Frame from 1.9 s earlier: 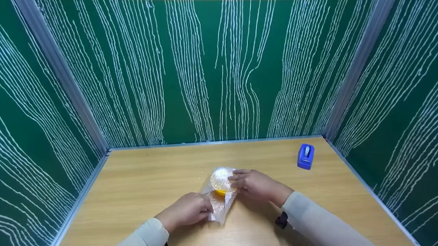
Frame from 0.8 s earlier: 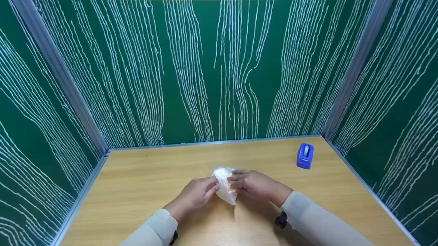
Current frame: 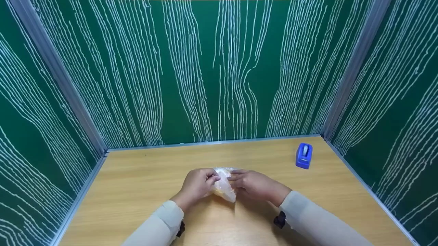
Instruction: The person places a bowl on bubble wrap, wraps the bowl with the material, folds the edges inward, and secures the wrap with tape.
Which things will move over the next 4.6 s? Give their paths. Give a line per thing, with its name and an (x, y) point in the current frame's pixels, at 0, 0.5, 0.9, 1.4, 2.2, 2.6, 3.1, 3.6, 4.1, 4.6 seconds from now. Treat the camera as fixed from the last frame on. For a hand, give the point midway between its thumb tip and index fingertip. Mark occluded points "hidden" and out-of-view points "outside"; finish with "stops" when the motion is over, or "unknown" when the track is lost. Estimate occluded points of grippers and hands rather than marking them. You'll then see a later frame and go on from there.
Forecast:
left hand: (228, 177) (228, 174) (228, 174) (228, 175) (226, 178) (225, 176) (219, 182) (223, 178) (230, 185) (230, 186)
right hand: (240, 186) (241, 185) (242, 185) (239, 188) (240, 189) (238, 188) (238, 188) (238, 188) (241, 182) (276, 147)

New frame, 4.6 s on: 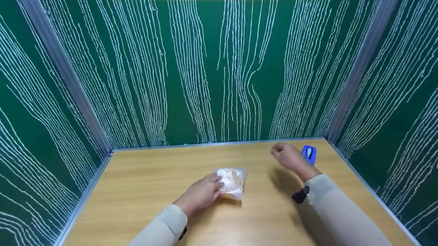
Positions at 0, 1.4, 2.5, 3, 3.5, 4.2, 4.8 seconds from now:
right hand: (279, 149) (322, 158) stops

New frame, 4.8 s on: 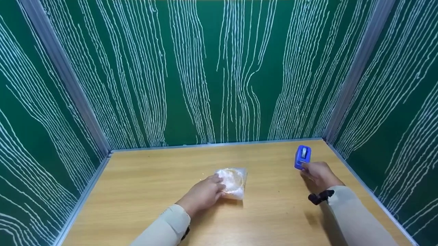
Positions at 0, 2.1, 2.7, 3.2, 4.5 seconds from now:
strip of clear tape: hidden (303, 171) (290, 167) (239, 172) hidden
right hand: (316, 166) (314, 172) (296, 166) (252, 175) unknown

